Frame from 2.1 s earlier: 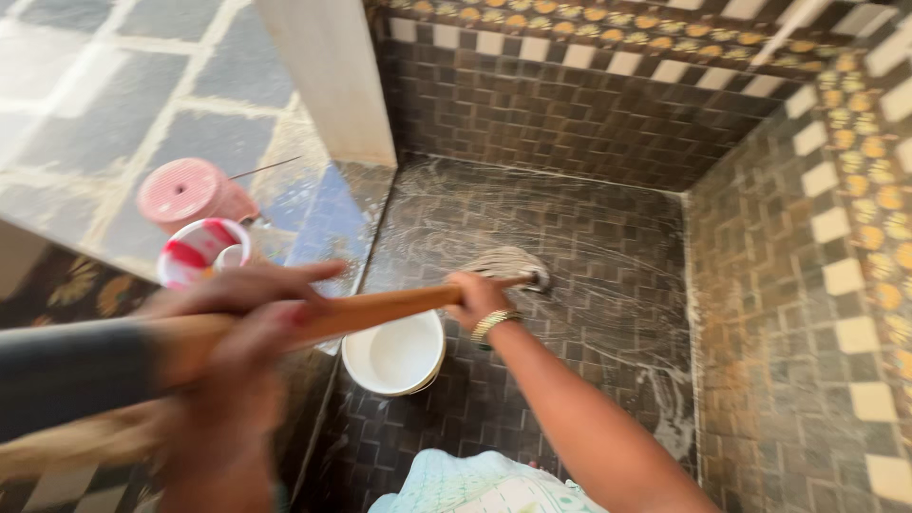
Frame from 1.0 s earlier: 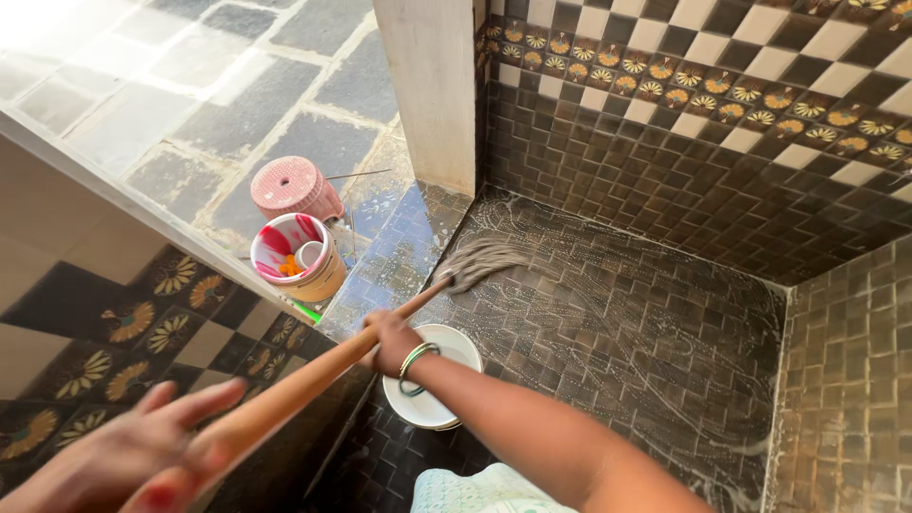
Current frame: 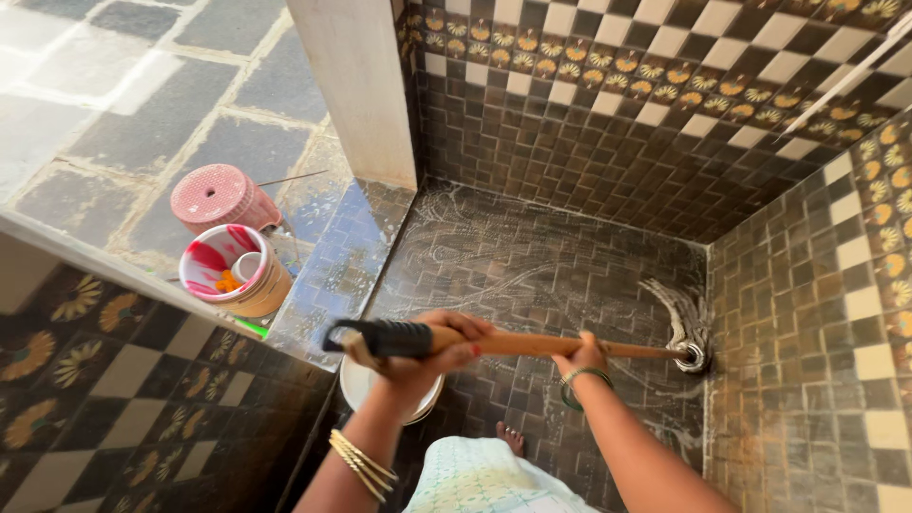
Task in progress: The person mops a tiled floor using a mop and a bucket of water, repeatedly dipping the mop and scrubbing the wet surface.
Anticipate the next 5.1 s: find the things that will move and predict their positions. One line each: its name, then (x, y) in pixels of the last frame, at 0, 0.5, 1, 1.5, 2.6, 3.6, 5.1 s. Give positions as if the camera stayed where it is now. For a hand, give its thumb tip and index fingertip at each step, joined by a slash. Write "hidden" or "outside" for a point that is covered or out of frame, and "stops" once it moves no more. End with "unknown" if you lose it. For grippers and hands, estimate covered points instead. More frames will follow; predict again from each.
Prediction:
string mop with orange wooden handle: (564, 346) (393, 312) (315, 382) (360, 275) (569, 320) (380, 383) (342, 308)
left hand: (477, 352)/(474, 339) (287, 432)/(290, 410) outside (339, 322)/(330, 323) (497, 326)/(496, 316) (141, 440)/(158, 430) (283, 390)/(277, 398)
right hand: (552, 357)/(577, 335) (395, 298)/(408, 280) (329, 378)/(323, 373) (372, 282)/(364, 269) (559, 329)/(569, 318) (396, 382)/(403, 364) (351, 314)/(344, 309)

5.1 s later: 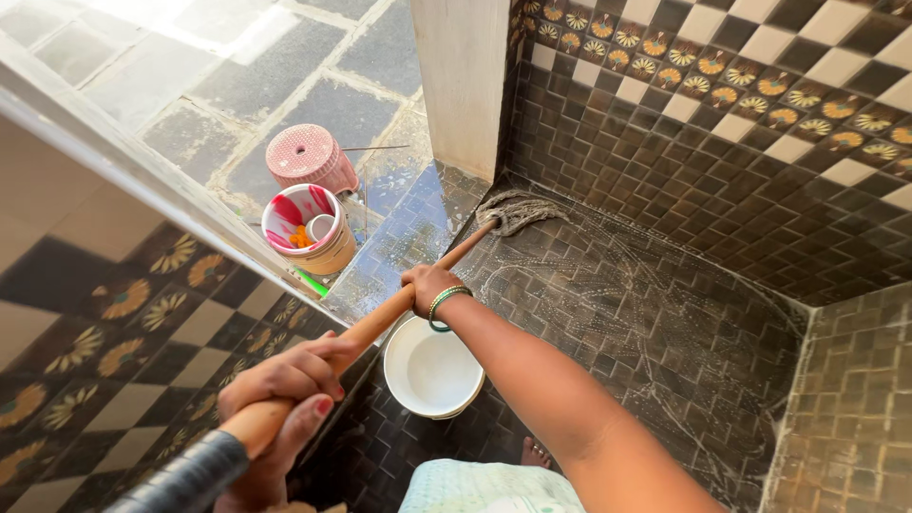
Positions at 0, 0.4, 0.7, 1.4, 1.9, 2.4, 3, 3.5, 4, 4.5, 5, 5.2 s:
string mop with orange wooden handle: (405, 296) (490, 269) (623, 287) (696, 454) (670, 492) (599, 347) (425, 325) (441, 332) (440, 347) (361, 259) (328, 326) (359, 290)
left hand: (329, 394)/(322, 400) (398, 317)/(398, 324) (566, 312)/(571, 306) (637, 473)/(654, 462) outside (579, 373)/(559, 374) (409, 382)/(405, 393) (393, 358)/(391, 362) (290, 374)/(285, 375) (188, 452)/(179, 457) (216, 431)/(213, 444) (287, 379)/(272, 378)
right hand: (411, 296)/(405, 289) (486, 273)/(483, 265) (608, 300)/(609, 289) (672, 441)/(683, 429) (631, 458)/(676, 452) (590, 339)/(596, 310) (427, 316)/(426, 309) (460, 332)/(456, 308) (471, 337)/(472, 323) (403, 236)/(391, 232) (358, 316)/(350, 308) (390, 285)/(380, 277)

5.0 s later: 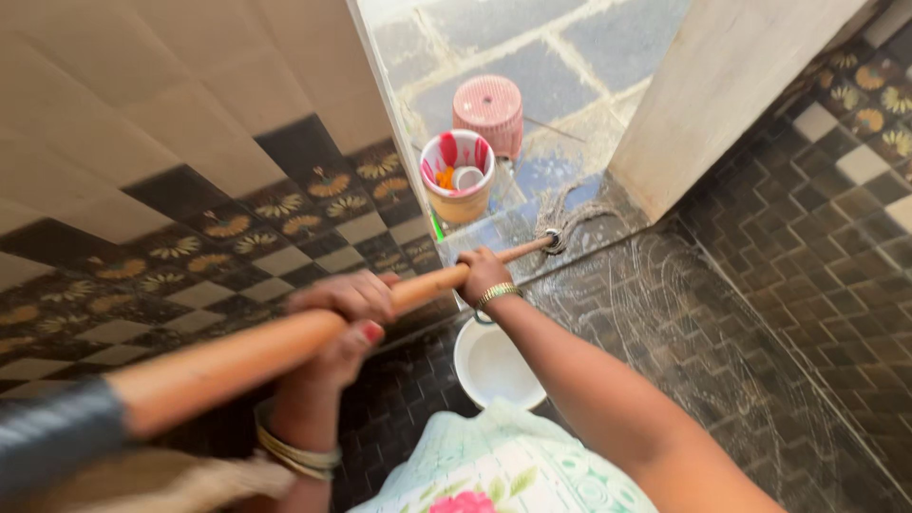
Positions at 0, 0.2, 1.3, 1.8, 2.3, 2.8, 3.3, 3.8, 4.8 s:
string mop with orange wooden handle: (453, 276) (485, 259) (528, 250) (495, 239) (421, 252) (516, 218) (473, 217) (432, 240) (400, 330)
left hand: (380, 321)/(368, 329) (427, 308)/(417, 300) (481, 314)/(482, 294) (441, 280)/(444, 268) (307, 288)/(324, 289) (475, 255)/(463, 247) (439, 257)/(427, 250) (374, 282)/(367, 275) (311, 419)/(290, 420)
right hand: (461, 277)/(458, 267) (496, 266)/(492, 254) (542, 247)/(543, 237) (510, 249)/(501, 232) (443, 266)/(438, 254) (534, 225)/(536, 213) (490, 231)/(488, 224) (450, 269)/(442, 241) (425, 333)/(423, 316)

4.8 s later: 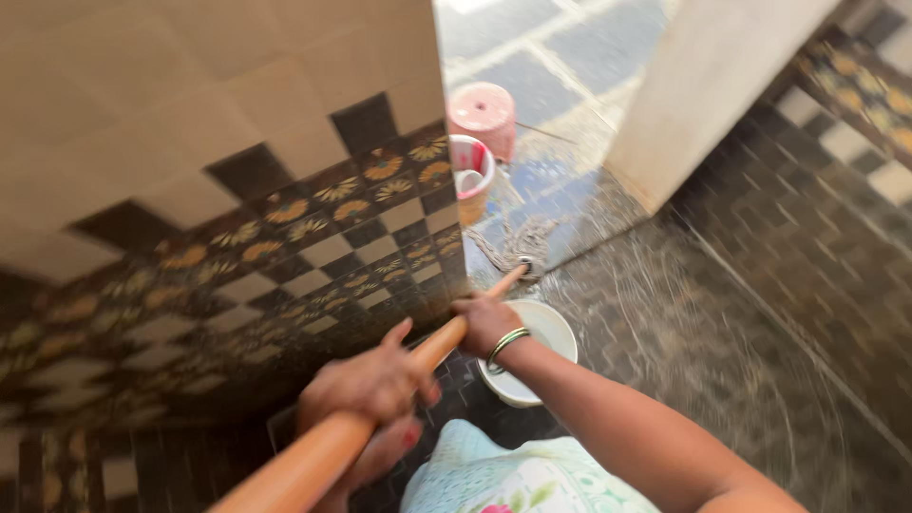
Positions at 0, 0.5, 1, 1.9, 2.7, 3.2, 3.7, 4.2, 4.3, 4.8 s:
string mop with orange wooden handle: (452, 332) (514, 347) (505, 352) (494, 317) (483, 380) (515, 461) (508, 450) (494, 459) (506, 438) (507, 418)
left hand: (410, 428)/(384, 431) (566, 484)/(541, 503) (590, 456)/(564, 482) (579, 424)/(580, 433) outside outside outside outside outside outside
right hand: (459, 335)/(455, 318) (493, 333)/(488, 322) (481, 335)/(470, 322) (458, 287)/(461, 296) (459, 355)/(443, 350) (488, 412)/(479, 404) (488, 422)/(477, 402) (479, 420)/(467, 406) (481, 404)/(472, 392) (496, 390)/(485, 378)

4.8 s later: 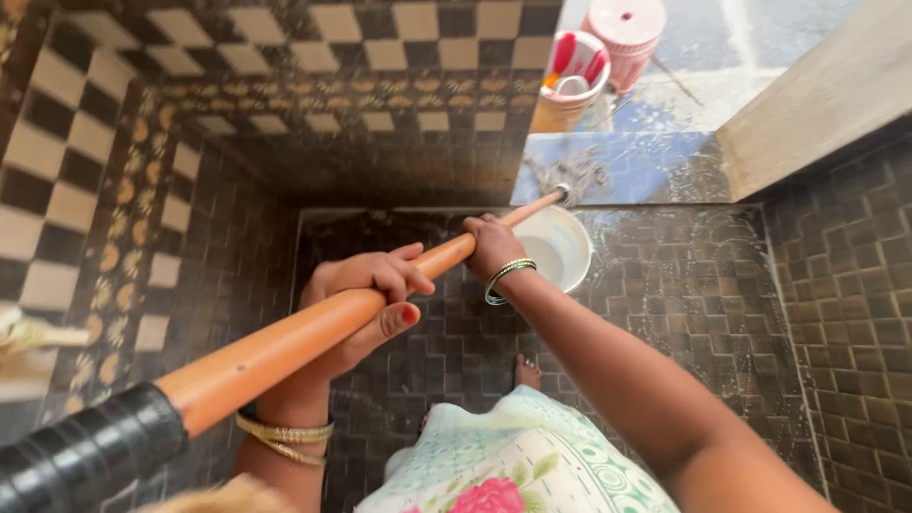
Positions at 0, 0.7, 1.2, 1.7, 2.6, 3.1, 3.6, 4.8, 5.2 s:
string mop with orange wooden handle: (460, 248) (491, 219) (465, 211) (476, 201) (499, 177) (638, 187) (591, 142) (641, 344) (663, 189)
left hand: (430, 311)/(407, 309) (477, 264)/(460, 272) (445, 235)/(425, 248) (454, 238)/(443, 231) (467, 194)/(463, 200) (607, 205)/(605, 200) (569, 75)/(561, 87) (638, 256)/(653, 249) (625, 138)/(632, 132)
right hand: (475, 249)/(472, 235) (490, 219)/(487, 209) (462, 221)/(459, 209) (474, 200)/(476, 185) (494, 186)/(492, 175) (636, 200)/(634, 184) (572, 173)/(582, 164) (617, 367)/(629, 372) (635, 214)/(649, 205)

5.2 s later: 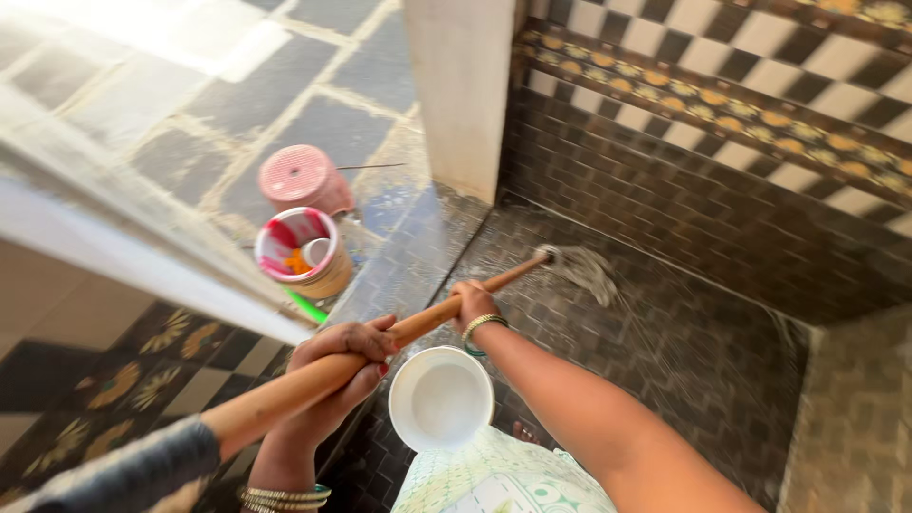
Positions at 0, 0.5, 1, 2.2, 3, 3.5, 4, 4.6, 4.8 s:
string mop with orange wooden handle: (447, 308) (437, 311) (510, 267) (701, 472) (714, 464) (799, 374) (812, 373) (609, 409) (511, 366)
left hand: (382, 365)/(381, 362) (404, 362)/(405, 362) (509, 306)/(507, 301) (689, 466)/(696, 438) (827, 348)/(800, 338) (887, 389)/(886, 387) (880, 432)/(852, 420) (561, 388)/(534, 396) (418, 431)/(397, 440)
right hand: (455, 311)/(454, 298) (445, 313)/(437, 312) (504, 282)/(496, 266) (690, 473)/(695, 459) (662, 436)/(687, 432) (733, 359)/(746, 354) (743, 364)/(754, 355) (599, 404)/(610, 392) (525, 353)/(532, 332)

